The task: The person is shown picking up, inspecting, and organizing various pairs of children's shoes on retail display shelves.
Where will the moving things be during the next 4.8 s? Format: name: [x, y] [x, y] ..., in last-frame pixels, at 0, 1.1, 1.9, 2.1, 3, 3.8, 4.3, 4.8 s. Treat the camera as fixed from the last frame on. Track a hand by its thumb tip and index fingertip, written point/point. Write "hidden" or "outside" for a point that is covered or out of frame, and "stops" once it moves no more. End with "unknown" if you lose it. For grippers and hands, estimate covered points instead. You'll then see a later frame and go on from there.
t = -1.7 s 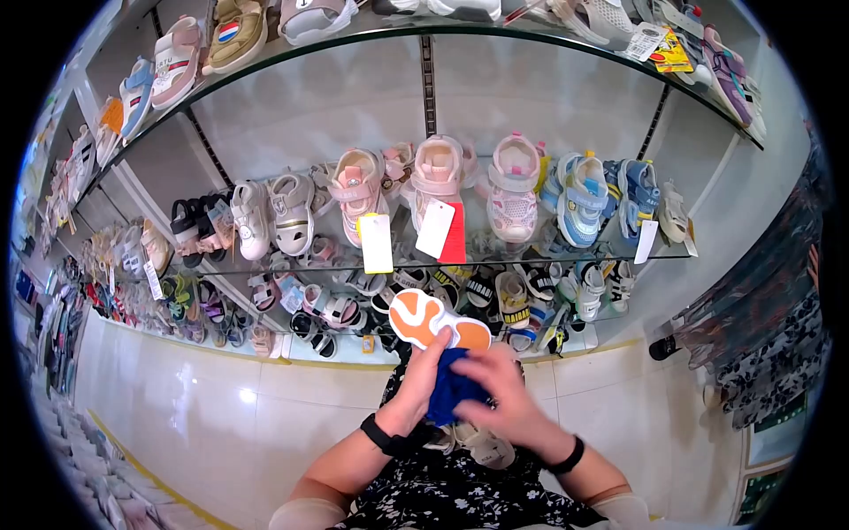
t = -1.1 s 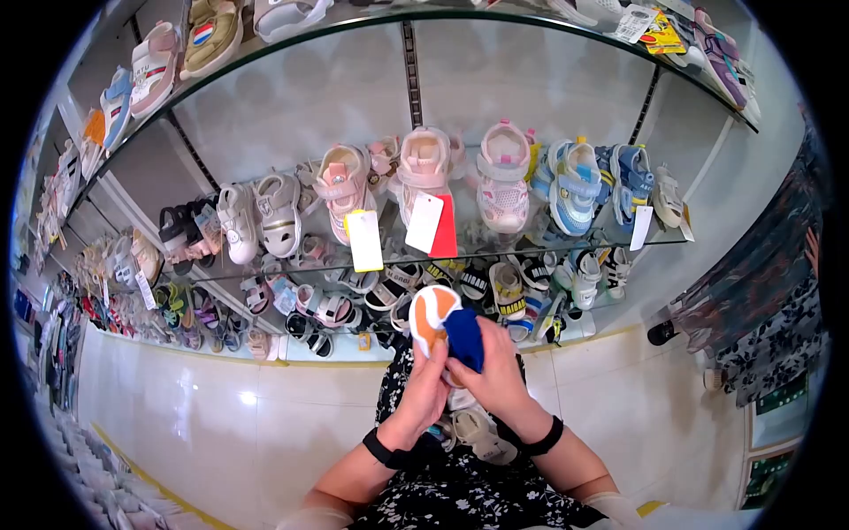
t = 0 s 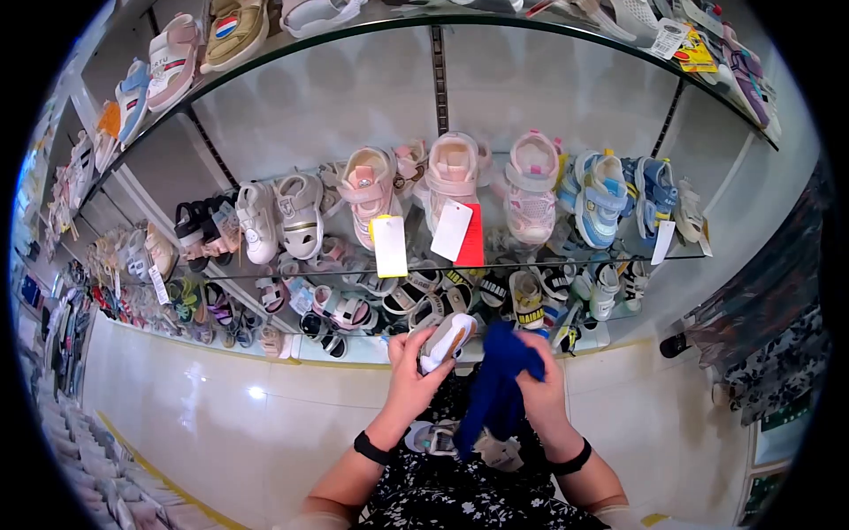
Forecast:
blue cleaning cloth: [499, 382] [493, 381] [606, 437] [691, 327] [682, 277] [502, 346] [369, 360] [332, 359]
gray sneaker with teal tab: [446, 343] [438, 369] [617, 348] [725, 237] [676, 195] hidden hidden hidden
left hand: [450, 365]/[429, 328] [431, 397]/[446, 376] [576, 375]/[617, 368] [623, 350]/[651, 320] [603, 349]/[617, 329] [492, 358]/[493, 308] [364, 368]/[355, 333] [332, 369]/[324, 338]
right hand: [513, 372]/[512, 337] [493, 389]/[478, 371] [630, 383]/[614, 356] [717, 276]/[716, 261] [688, 227]/[691, 214] [543, 288]/[534, 241] [352, 175]/[376, 135] [347, 175]/[376, 149]

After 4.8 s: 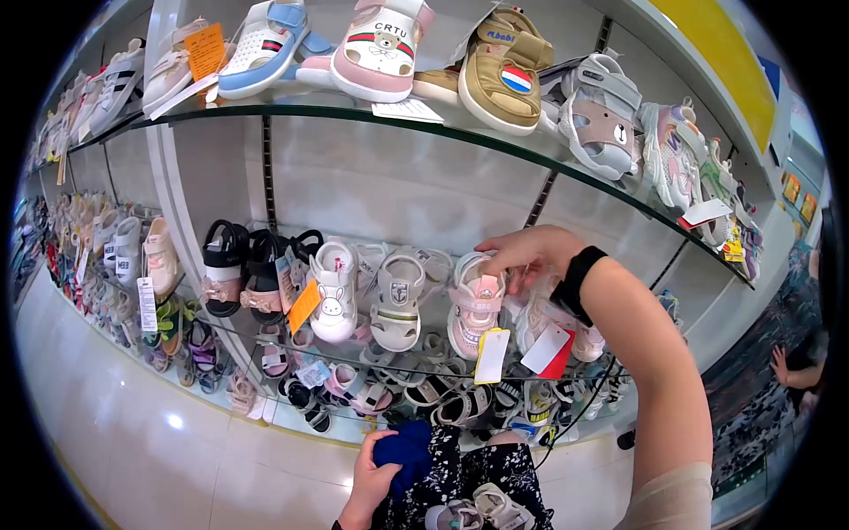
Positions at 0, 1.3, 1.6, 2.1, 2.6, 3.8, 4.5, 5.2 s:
blue cleaning cloth: [405, 456] [427, 472] [433, 475] [441, 471] [451, 474] [453, 470] [457, 468] [460, 470]
pink shoe with red tag: [541, 318] [541, 318] [541, 318] [541, 318] [550, 306] [536, 301] stops
pink and white mesh shoe: [588, 341] [588, 341] [588, 341] [588, 341] [588, 341] [588, 341] [588, 341] [582, 320]
left hand: [403, 466]/[395, 434] [421, 484]/[418, 452] [426, 487]/[424, 455] [435, 483]/[431, 452] [447, 485]/[440, 453] [447, 484]/[443, 452] [451, 479]/[446, 448] [454, 480]/[448, 450]
right hand: [485, 282]/[484, 254] [486, 276]/[469, 253] [473, 280]/[462, 258] [582, 265]/[567, 224] [569, 294]/[548, 260] [549, 289]/[529, 258] [615, 293]/[606, 264] [591, 299]/[573, 280]

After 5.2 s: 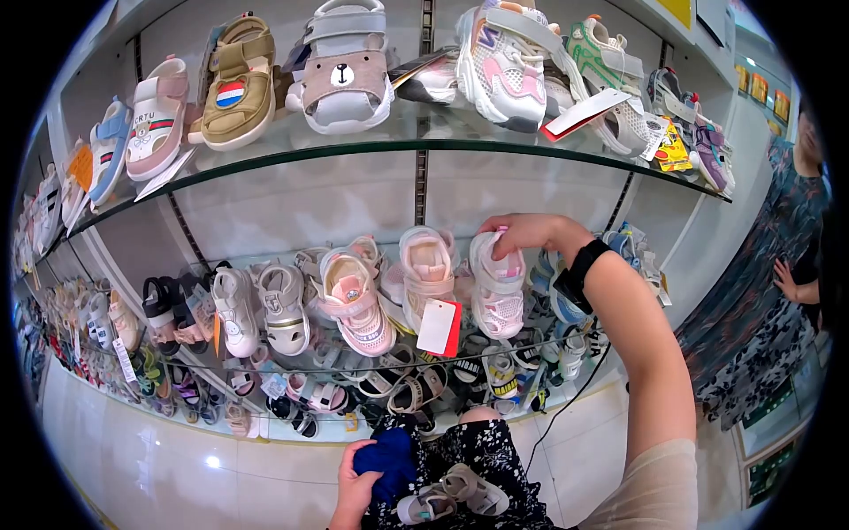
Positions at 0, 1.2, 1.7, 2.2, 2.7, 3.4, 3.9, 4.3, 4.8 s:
blue cleaning cloth: [389, 462] [386, 467] [402, 465] [401, 465] [398, 465] [400, 466] [403, 465] [413, 462] [404, 462]
light blue shoe with yellow tabs: [564, 294] [564, 294] [573, 280] [565, 280] [544, 279] stops
left hand: [384, 473]/[373, 443] [382, 475]/[372, 445] [398, 475]/[390, 445] [398, 473]/[387, 444] [394, 474]/[383, 445] [396, 476]/[386, 447] [399, 474]/[390, 445] [409, 471]/[399, 442] [398, 471]/[388, 443]
right hand: [498, 260]/[479, 241] [572, 228]/[564, 188] [571, 263]/[554, 235] [562, 254]/[551, 240] [544, 249]/[534, 237] [544, 261]/[525, 236] [610, 237]/[608, 209] [602, 253]/[603, 235] [589, 254]/[597, 247]

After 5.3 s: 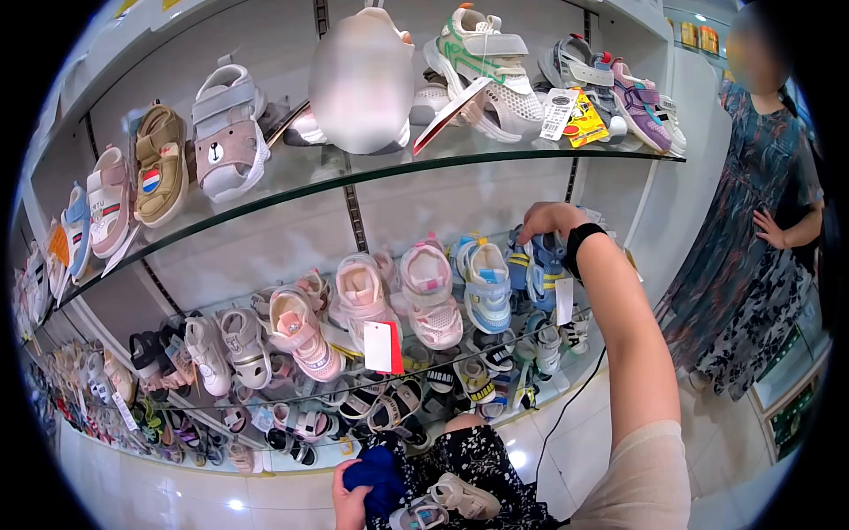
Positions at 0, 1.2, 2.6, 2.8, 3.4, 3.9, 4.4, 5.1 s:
blue cleaning cloth: [377, 480] [392, 481] [411, 471] [411, 471] [391, 466] [337, 474] [350, 493] [411, 461]
gray sneaker with teal tab: hidden [590, 242] [590, 240] [586, 240] [563, 239] [564, 243] stops
gray sneaker with teal tab: [418, 515] [418, 515] [418, 515] [418, 515] [418, 515] [418, 515] [418, 521] [602, 265]
left hand: [372, 489]/[358, 463] [388, 489]/[376, 462] [406, 482]/[395, 455] [406, 482]/[394, 454] [384, 477]/[374, 450] [332, 480]/[316, 456] [340, 499]/[326, 474] [403, 468]/[392, 441]
right hand: [519, 243]/[532, 234] [537, 294]/[560, 248] [591, 238]/[590, 221] [582, 240]/[588, 230] [567, 233]/[572, 225] [511, 440]/[501, 434] [432, 528]/[432, 523] [610, 277]/[613, 253]

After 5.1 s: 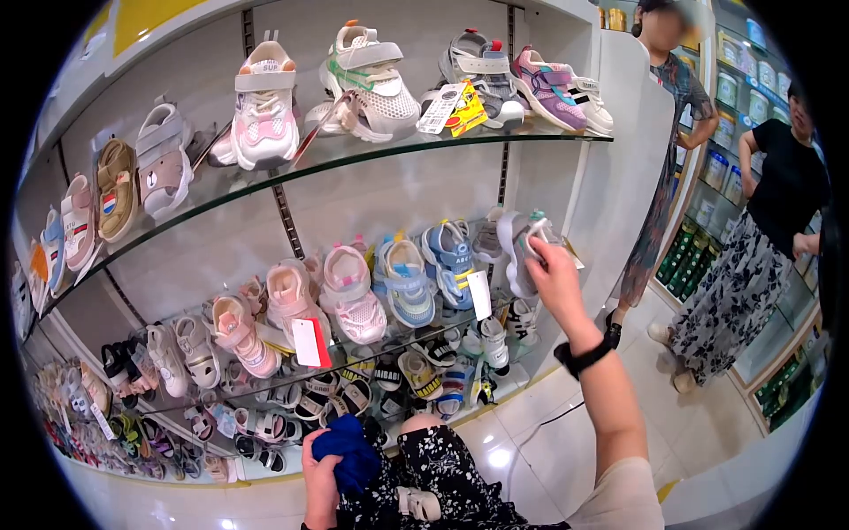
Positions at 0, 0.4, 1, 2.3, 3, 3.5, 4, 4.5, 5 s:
blue cleaning cloth: [348, 452] [340, 449] [336, 459] [315, 443] [292, 473] [321, 458] [335, 446] [338, 440] [324, 445]
gray sneaker with teal tab: [525, 252] [505, 247] stops
beige strap sandal: [419, 503] [419, 503] [419, 503] [419, 503] [403, 499] [558, 300] [542, 237] stops
left hand: [340, 459]/[329, 433] [335, 455]/[321, 428] [327, 467]/[318, 440] [309, 447]/[296, 426] [290, 480]/[276, 458] [312, 465]/[302, 443] [325, 454]/[313, 429] [331, 447]/[320, 422] [301, 443]/[301, 429]
right hand: [530, 262]/[531, 239] [509, 244]/[505, 230] [496, 244]/[497, 231] [533, 305]/[526, 300] [423, 513]/[400, 496] [573, 337]/[580, 293] [550, 259]/[562, 222] [550, 256]/[559, 221] [566, 258]/[573, 242]

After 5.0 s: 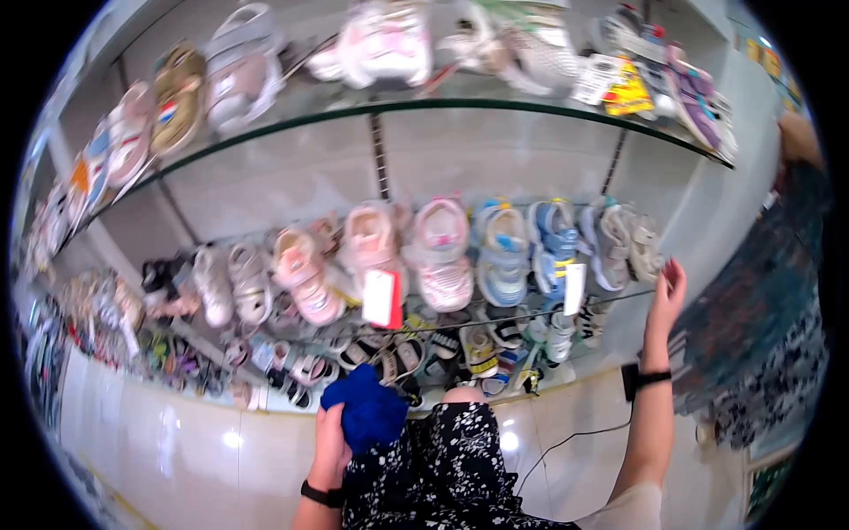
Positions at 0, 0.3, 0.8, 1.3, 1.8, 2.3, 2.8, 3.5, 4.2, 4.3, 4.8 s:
blue cleaning cloth: [366, 408] [385, 413] [380, 430] [369, 420] [369, 409] [367, 421] [359, 425] [366, 407] [388, 431] [389, 432] [355, 434]
pink sandal with white straps: [302, 362] [302, 362] [302, 362] [302, 362] [302, 362] [302, 362] [302, 362] [302, 362] [311, 372] [304, 368] [327, 420]
left hand: [342, 401]/[346, 386] [366, 406]/[385, 393] [348, 426]/[350, 407] [341, 427]/[343, 413] [373, 412]/[356, 381] [351, 410]/[362, 406] [362, 434]/[360, 423] [286, 410]/[286, 404] [296, 365]/[284, 354] [286, 365]/[273, 357] [303, 413]/[317, 405]
right hand: [661, 275]/[671, 261] [462, 414]/[457, 392] [427, 416]/[425, 413] [398, 389]/[388, 381] [376, 405]/[367, 387] [379, 423]/[380, 410] [365, 431]/[363, 418] [390, 376]/[365, 378] [396, 411]/[377, 413] [396, 411]/[377, 413] [325, 436]/[320, 418]

